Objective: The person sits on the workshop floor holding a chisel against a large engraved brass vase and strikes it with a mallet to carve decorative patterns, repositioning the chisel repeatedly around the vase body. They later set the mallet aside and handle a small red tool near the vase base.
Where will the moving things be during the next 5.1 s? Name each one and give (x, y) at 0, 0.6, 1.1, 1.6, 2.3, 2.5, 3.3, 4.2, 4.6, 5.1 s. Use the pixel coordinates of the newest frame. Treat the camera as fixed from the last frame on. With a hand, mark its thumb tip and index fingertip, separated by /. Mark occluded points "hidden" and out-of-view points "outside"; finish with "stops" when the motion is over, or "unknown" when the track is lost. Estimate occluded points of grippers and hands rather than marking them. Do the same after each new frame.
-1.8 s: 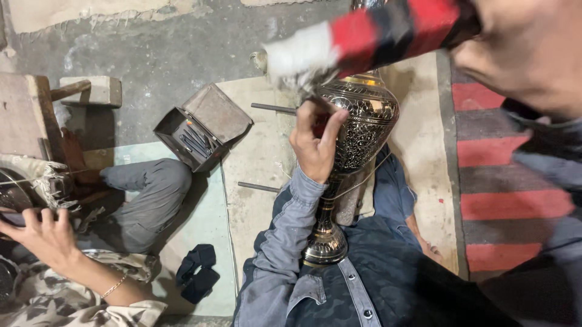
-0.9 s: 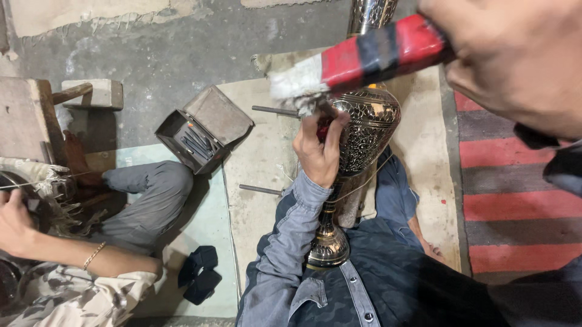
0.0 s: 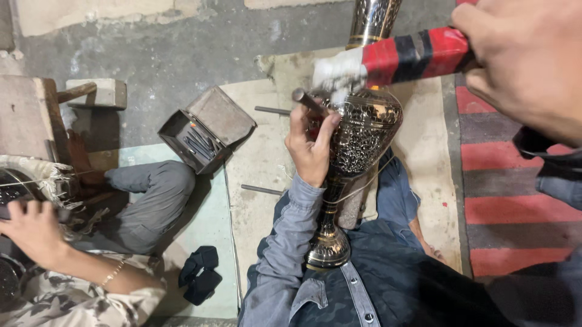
red and black taped mallet: (405, 58) (391, 16) (345, 48) (363, 36) (388, 51) (425, 110) (462, 44) (387, 59) (383, 66) (405, 44)
steel chisel with red grip: (312, 105) (310, 103) (319, 108) (322, 109) (324, 117) (291, 109) (318, 121) (328, 125) stops
left hand: (335, 117)/(318, 103) (332, 114)/(318, 106) (337, 114)/(323, 104) (338, 116)/(322, 101) (337, 117)/(321, 103) (313, 112)/(302, 100) (337, 129)/(321, 114) (346, 133)/(328, 119) stops
right hand: (474, 68)/(472, 40) (415, 45)/(405, 38) (417, 35)/(417, 19) (394, 60)/(403, 44) (446, 70)/(452, 54) (456, 105)/(464, 110) (435, 70)/(447, 32) (430, 75)/(415, 47) (386, 80)/(380, 59) (404, 82)/(397, 55)

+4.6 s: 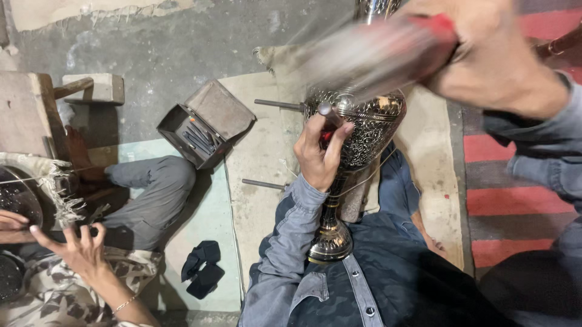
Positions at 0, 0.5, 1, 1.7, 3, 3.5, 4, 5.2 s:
red and black taped mallet: (387, 56) (408, 33) (363, 78) (382, 83) (468, 105) (464, 124) (511, 93) (563, 95)
steel chisel with red grip: (329, 118) (331, 120) (333, 126) (333, 131) (376, 112) (380, 129) (394, 114) (406, 117)
left hand: (348, 126)/(330, 111) (349, 126)/(332, 112) (346, 127)/(337, 117) (343, 130)/(342, 122) (370, 130)/(377, 99) (370, 137)/(392, 117) (376, 131)/(388, 104) (383, 128)/(400, 104)
right hand: (389, 70)/(383, 48) (407, 72)/(400, 44) (431, 64)/(422, 45) (443, 79)/(446, 50) (455, 128)/(468, 112) (486, 98)/(497, 92) (488, 93)/(510, 77) (498, 83)/(508, 72)

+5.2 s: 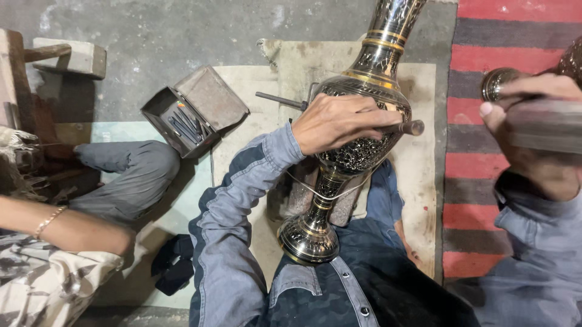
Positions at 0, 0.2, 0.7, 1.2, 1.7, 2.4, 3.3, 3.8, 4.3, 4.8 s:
red and black taped mallet: (546, 125) (554, 128) (533, 121) (473, 117) (559, 123) (556, 122) (463, 125) (444, 130) (490, 122) (508, 131)
steel chisel with red grip: (403, 128) (403, 129) (388, 128) (384, 131) (392, 133) (391, 132) (377, 129) (346, 84) (362, 103) (393, 123)
left hand: (379, 136)/(400, 115) (377, 136)/(398, 116) (370, 142)/(385, 117) (372, 142)/(391, 118) (371, 144)/(391, 122) (369, 143)/(390, 119) (368, 138)/(386, 119) (353, 99)/(360, 77) (364, 124)/(372, 94) (373, 133)/(393, 111)
right hand: (489, 107)/(500, 98) (500, 123)/(507, 119) (477, 117)/(491, 108) (493, 122)/(502, 105) (502, 110)/(507, 101) (477, 117)/(492, 98) (493, 122)/(502, 107) (451, 128)/(463, 134) (460, 135)/(477, 122) (512, 118)/(534, 94)

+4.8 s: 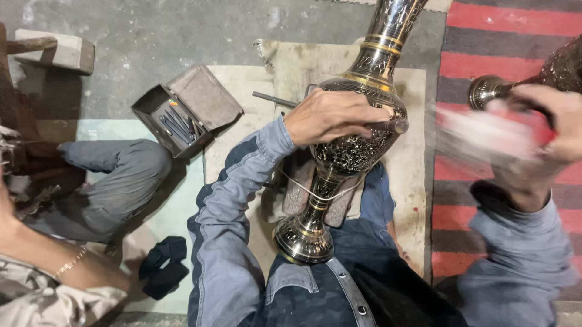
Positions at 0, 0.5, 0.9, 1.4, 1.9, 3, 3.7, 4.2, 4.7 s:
red and black taped mallet: (496, 134) (468, 129) (486, 123) (531, 123) (483, 136) (467, 97) (452, 109) (447, 113) (445, 112)
steel chisel with red grip: (387, 125) (378, 127) (386, 126) (387, 127) (383, 132) (377, 116) (368, 121) (363, 123) (361, 123)
left hand: (367, 135)/(388, 113) (367, 139)/(390, 113) (367, 138)/(390, 115) (366, 137)/(388, 115) (365, 139)/(386, 121) (361, 134)/(375, 108) (359, 136)/(375, 110) stops
right hand: (499, 123)/(520, 100) (500, 115)/(507, 102) (486, 119)/(504, 101) (487, 128)/(486, 108) (483, 115)/(503, 109) (467, 91)/(478, 83) (469, 103)/(480, 90) (492, 109)/(493, 90) (493, 117)/(494, 98)

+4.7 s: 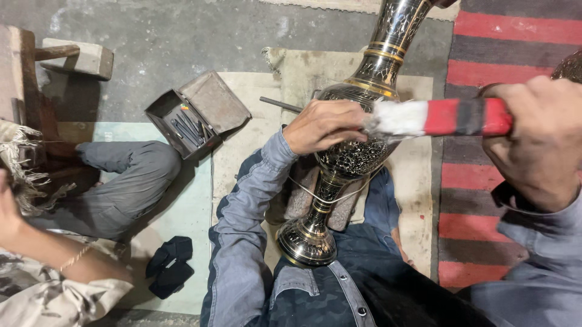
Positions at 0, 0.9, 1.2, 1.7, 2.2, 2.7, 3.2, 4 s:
red and black taped mallet: (450, 118) (411, 192) (494, 87) (377, 83) (375, 84) (391, 86) (380, 97) (381, 106)
steel chisel with red grip: (366, 128) (313, 118) (321, 129) (326, 137) (334, 129) (333, 134) (328, 141) (321, 142)
left hand: (362, 141)/(376, 117) (331, 135)/(319, 112) (341, 137)/(329, 119) (348, 139)/(338, 118) (349, 140)/(343, 119) (345, 142)/(338, 121) (343, 143)/(340, 123) (338, 139)/(341, 125)
right hand: (499, 124)/(499, 104) (401, 191)/(410, 193) (440, 121)/(470, 92) (442, 82)/(439, 65) (432, 92)/(425, 70) (426, 95)/(426, 84) (425, 100)/(420, 83) (438, 105)/(438, 83)

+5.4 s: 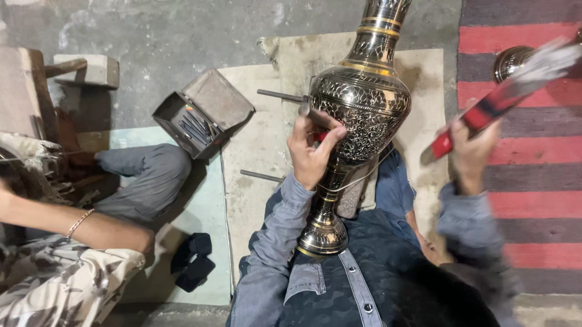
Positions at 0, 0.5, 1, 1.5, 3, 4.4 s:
red and black taped mallet: (496, 102) (372, 64) (362, 82) (356, 88) (382, 75) (419, 89)
steel chisel with red grip: (317, 120) (325, 134) (331, 129) (327, 137) (329, 126) (336, 135)
left hand: (340, 131)/(325, 114) (345, 131)/(332, 124) (346, 134)/(333, 122) (346, 131)/(341, 126) (344, 126)/(338, 119) (351, 138)/(340, 123)
right hand: (455, 117)/(475, 101) (426, 62)/(407, 29) (431, 75)/(424, 54) (396, 83)/(398, 54) (446, 76)/(458, 51) (437, 78)/(446, 67)

